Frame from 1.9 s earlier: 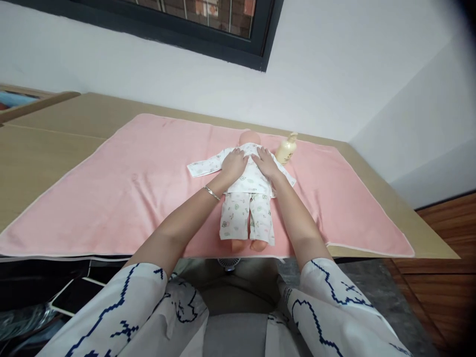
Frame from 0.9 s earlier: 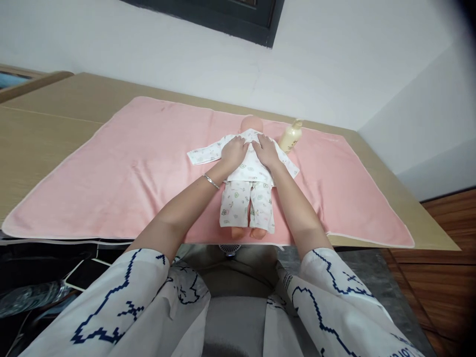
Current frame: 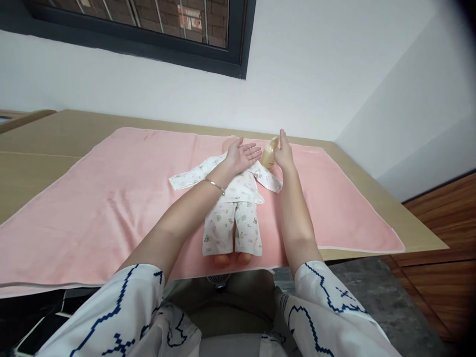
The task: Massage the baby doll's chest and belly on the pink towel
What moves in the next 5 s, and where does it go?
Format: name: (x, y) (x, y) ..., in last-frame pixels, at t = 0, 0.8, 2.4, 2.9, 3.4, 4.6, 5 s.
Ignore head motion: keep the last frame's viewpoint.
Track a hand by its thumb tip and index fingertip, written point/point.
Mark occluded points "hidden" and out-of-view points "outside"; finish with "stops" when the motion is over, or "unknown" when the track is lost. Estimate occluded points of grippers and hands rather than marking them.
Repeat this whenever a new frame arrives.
left hand: (244, 138)/(257, 144) (231, 142)/(243, 145) (247, 190)/(231, 139) (143, 156)/(139, 79) (261, 213)/(273, 162) (226, 165)/(225, 159) (227, 165)/(226, 160)
right hand: (274, 140)/(282, 127) (237, 141)/(233, 127) (244, 202)/(237, 130) (181, 280)/(181, 185) (221, 233)/(257, 141) (231, 168)/(227, 159) (232, 168)/(235, 158)

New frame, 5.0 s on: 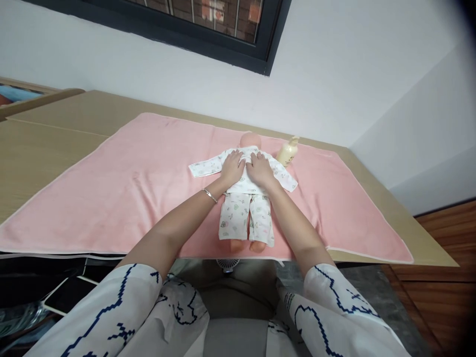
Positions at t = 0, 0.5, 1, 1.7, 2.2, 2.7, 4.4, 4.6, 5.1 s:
right hand: (249, 162)/(252, 153) (256, 157)/(259, 152) (255, 157)/(252, 162) (255, 155)/(254, 161) (253, 151)/(256, 156) (255, 150)/(255, 157) (255, 154)/(254, 154) stops

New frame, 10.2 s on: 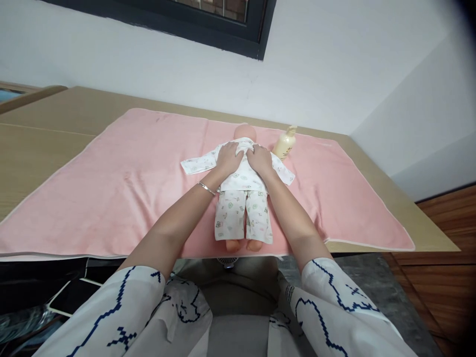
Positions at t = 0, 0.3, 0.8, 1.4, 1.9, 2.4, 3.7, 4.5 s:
left hand: (241, 151)/(240, 144) (241, 150)/(241, 144) (237, 145)/(234, 135) (237, 146)/(234, 137) (240, 148)/(238, 142) (261, 121)/(267, 129) (237, 119)/(265, 116) unknown
right hand: (251, 149)/(251, 150) (250, 148)/(249, 150) (244, 149)/(241, 141) (245, 148)/(242, 138) (243, 151)/(236, 146) (280, 136)/(273, 123) (251, 131)/(249, 113) (248, 142)/(248, 112)

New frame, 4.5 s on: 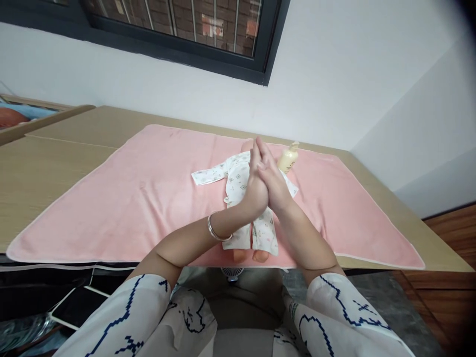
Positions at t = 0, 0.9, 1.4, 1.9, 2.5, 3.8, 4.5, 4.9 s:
right hand: (259, 159)/(258, 133) (265, 172)/(251, 140) (255, 247)/(263, 171) (247, 168)/(257, 138) (249, 164)/(245, 158) (247, 165)/(243, 158) (248, 164)/(247, 157) (255, 159)/(254, 159)

